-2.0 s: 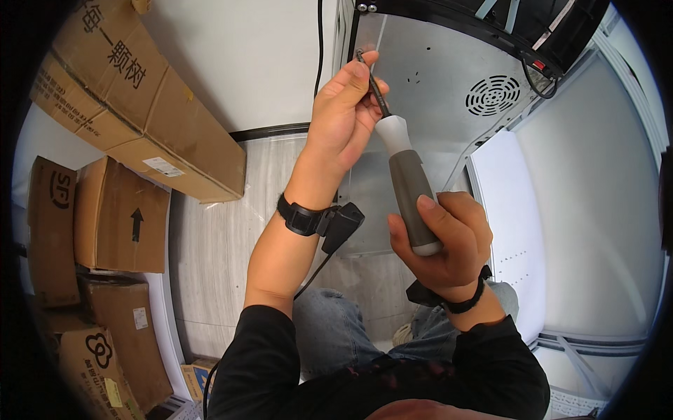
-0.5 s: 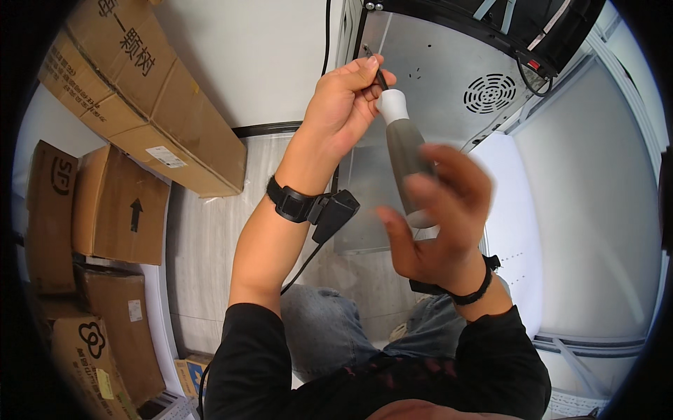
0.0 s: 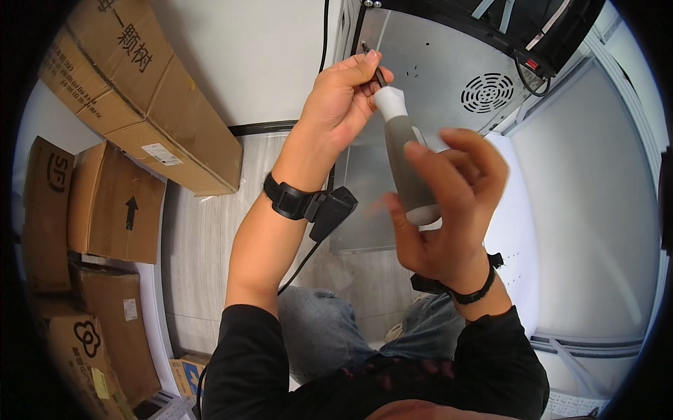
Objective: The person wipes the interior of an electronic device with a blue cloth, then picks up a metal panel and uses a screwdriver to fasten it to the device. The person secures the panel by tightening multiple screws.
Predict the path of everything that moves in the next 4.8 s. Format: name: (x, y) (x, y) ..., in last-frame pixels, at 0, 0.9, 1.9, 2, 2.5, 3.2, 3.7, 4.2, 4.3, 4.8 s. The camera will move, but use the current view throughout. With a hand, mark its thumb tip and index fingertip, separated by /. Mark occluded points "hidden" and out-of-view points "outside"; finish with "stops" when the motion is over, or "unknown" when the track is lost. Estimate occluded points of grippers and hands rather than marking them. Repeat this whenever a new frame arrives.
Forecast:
gray and white screwdriver: (399, 126) (399, 134) (521, 218) (515, 241) (508, 269) (494, 215) (480, 180) (493, 131) (497, 126) (478, 134)
small metal screw: hidden hidden hidden hidden (502, 240) (491, 175) (458, 145) (452, 95) (453, 87) (441, 89)
left hand: (369, 57)/(382, 53) (364, 59)/(381, 49) (513, 199)/(511, 197) (514, 223)/(513, 219) (501, 240)/(502, 238) (488, 172)/(491, 175) (455, 141)/(459, 144) (450, 92)/(454, 96) (450, 85)/(455, 89) (439, 87)/(445, 90)
right hand: (392, 186)/(402, 156) (374, 205)/(424, 172) (518, 232)/(520, 228) (514, 251)/(514, 249) (507, 274)/(505, 274) (498, 227)/(498, 219) (488, 190)/(485, 181) (508, 152)/(511, 137) (512, 151)/(516, 137) (478, 157)/(491, 148)

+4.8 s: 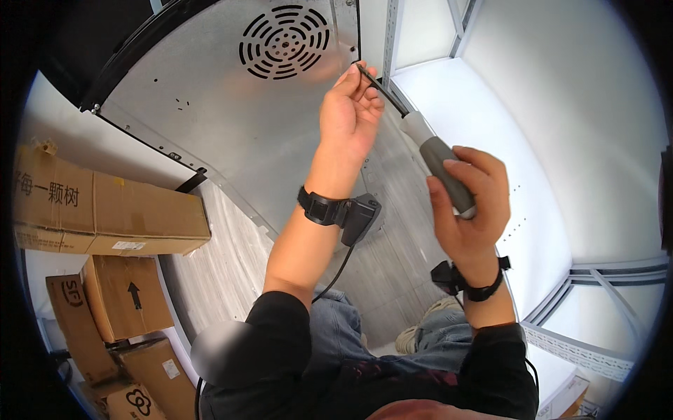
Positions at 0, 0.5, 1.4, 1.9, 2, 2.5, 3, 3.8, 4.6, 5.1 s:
gray and white screwdriver: (423, 136) (409, 129) (409, 115) (416, 108) (417, 109) (413, 110) (412, 113) (409, 113) (525, 159) (529, 230)
small metal screw: (357, 65) (355, 51) (360, 54) (357, 53) (354, 55) (360, 57) (365, 55) (360, 56) hidden hidden
left hand: (352, 65)/(364, 64) (348, 56)/(359, 59) (354, 57)/(369, 57) (358, 59)/(371, 57) (357, 61)/(370, 58) (355, 58)/(368, 56) (361, 56)/(384, 68) (361, 54)/(379, 61) (473, 113)/(475, 115) (510, 182)/(505, 177)
right hand: (435, 177)/(452, 160) (411, 175)/(430, 159) (413, 166)/(449, 131) (417, 164)/(466, 122) (427, 160)/(480, 117) (418, 165)/(461, 126) (422, 163)/(463, 120) (413, 154)/(446, 128) (544, 185)/(545, 170) (529, 246)/(527, 249)

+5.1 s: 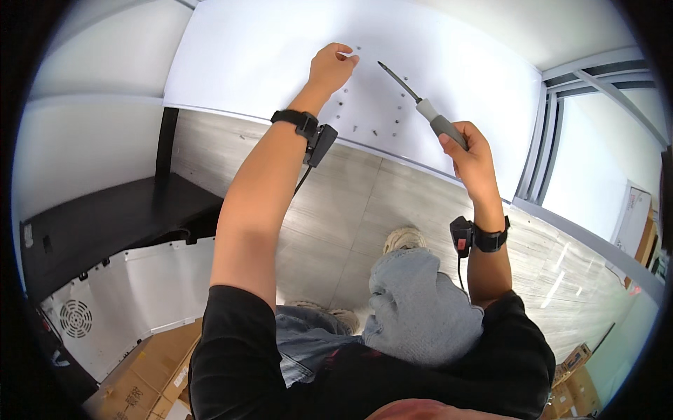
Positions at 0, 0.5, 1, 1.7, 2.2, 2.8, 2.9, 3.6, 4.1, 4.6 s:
gray and white screwdriver: (427, 109) (436, 101) (271, 157) (168, 373) (156, 386) (153, 382) (151, 381) (152, 370) stops
small metal screw: (359, 47) (354, 45) (203, 157) (149, 329) (123, 331) (122, 320) (121, 344) (122, 356) stops
left hand: (358, 58)/(350, 54) (350, 47)/(345, 45) (196, 163)/(201, 155) (145, 337)/(146, 333) (124, 346)/(125, 340) (123, 339)/(124, 332) (124, 343)/(124, 335) (126, 350)/(129, 347) (126, 349)/(126, 343) (125, 346)/(124, 336)
right hand: (441, 136)/(445, 138) (449, 128)/(452, 126) (302, 165)/(289, 143) (196, 385)/(168, 378) (181, 398)/(165, 391) (175, 394)/(162, 386) (174, 394)/(161, 385) (177, 391)/(165, 380) (171, 391)/(166, 378) (171, 393)/(172, 383)

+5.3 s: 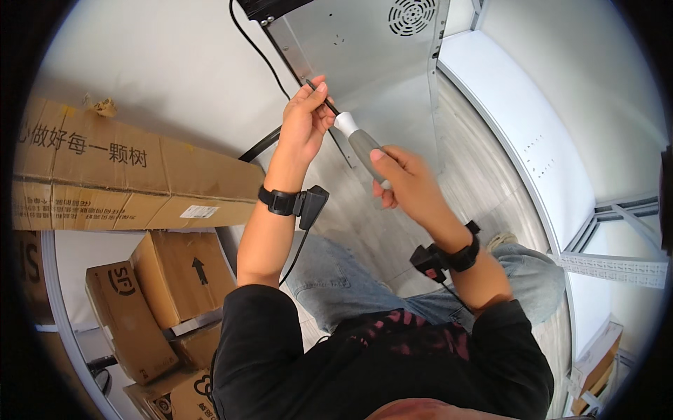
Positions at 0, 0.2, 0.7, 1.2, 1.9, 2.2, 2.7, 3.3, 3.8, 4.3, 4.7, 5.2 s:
gray and white screwdriver: (348, 127) (407, 117) (544, 157) (551, 187) (549, 182) (531, 161) (510, 118) (474, 83) (462, 89) stops
small metal screw: hidden hidden hidden hidden (543, 150) (515, 125) (464, 98) (420, 49) (425, 46) (434, 44) stops
left hand: (323, 84)/(326, 80) (361, 83)/(367, 90) (534, 128)/(529, 130) (545, 158)/(541, 155) (542, 148)/(541, 150) (513, 122)/(515, 124) (460, 96)/(465, 97) (419, 51)/(428, 52) (421, 50)/(427, 48) (424, 47)/(429, 45) (431, 49)/(438, 48) (432, 50)/(438, 49)
right hand: (374, 153)/(373, 176) (438, 136)/(437, 149) (552, 169)/(550, 180) (554, 197)/(551, 194) (552, 193)/(549, 188) (540, 171)/(535, 165) (524, 127)/(522, 115) (488, 109)/(492, 92) (468, 116)/(476, 101) (475, 109)/(481, 97) stops

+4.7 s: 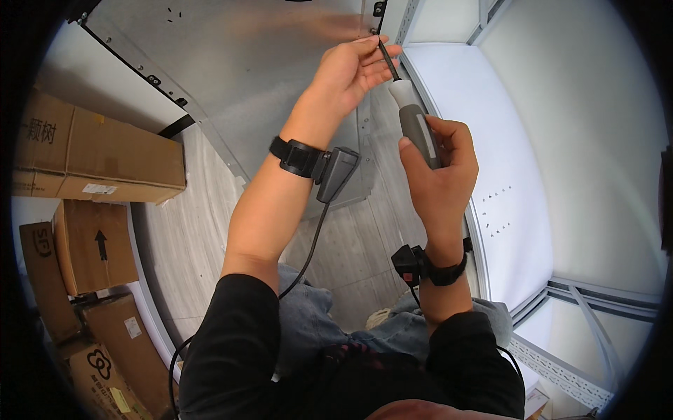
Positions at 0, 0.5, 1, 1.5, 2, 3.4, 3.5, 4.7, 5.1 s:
gray and white screwdriver: (407, 101) (403, 101) (401, 103) (402, 101) (398, 100) (515, 191) (510, 200) (479, 172) (449, 197)
small metal screw: hidden hidden hidden hidden hidden hidden hidden (445, 120) (373, 148)
left hand: (373, 40)/(387, 41) (375, 42)/(388, 43) (382, 41)/(386, 45) (386, 41)/(388, 42) (383, 40)/(388, 44) (510, 158)/(504, 158) (506, 165)/(502, 163) (437, 119)/(442, 120) (362, 144)/(368, 142)
right hand: (406, 141)/(427, 122) (404, 146)/(434, 122) (412, 136)/(431, 120) (411, 133)/(429, 120) (388, 139)/(412, 122) (518, 206)/(512, 207) (513, 212)/(507, 212) (489, 191)/(485, 176) (470, 213)/(457, 190)

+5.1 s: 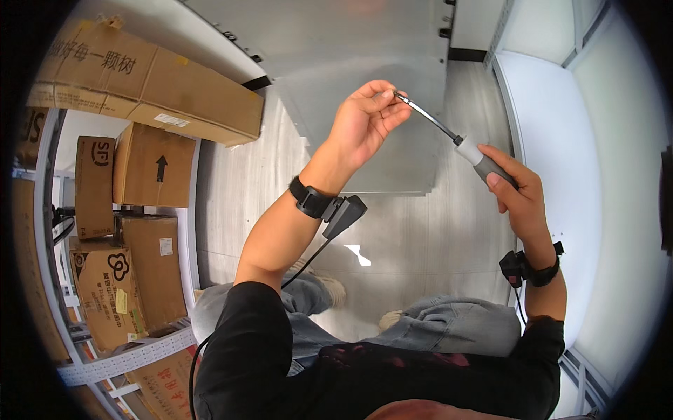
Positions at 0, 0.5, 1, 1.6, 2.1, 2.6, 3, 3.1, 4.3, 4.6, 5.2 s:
gray and white screwdriver: (470, 152) (347, 108) (278, 116) (288, 108) (277, 106) (279, 104) (278, 103) (274, 103) (275, 106) (299, 99) (524, 212)
small metal screw: (395, 92) (289, 65) (280, 45) (262, 47) (236, 55) (242, 55) (239, 56) (237, 57) (223, 65) hidden hidden
left hand: (386, 88)/(390, 85) (283, 66)/(289, 64) (276, 50)/(284, 48) (283, 47)/(290, 47) (277, 51)/(293, 49) (274, 52)/(287, 53) (276, 53)/(289, 56) (273, 53)/(286, 55) (279, 56)/(295, 44) (283, 58)/(292, 56) (511, 174)/(512, 172)
right hand: (491, 174)/(481, 148) (365, 144)/(371, 109) (272, 161)/(293, 130) (259, 149)/(285, 125) (249, 149)/(278, 128) (261, 142)/(280, 136) (258, 134)/(283, 135) (257, 132)/(277, 135) (242, 140)/(257, 137) (286, 139)/(302, 119) (525, 231)/(525, 222)

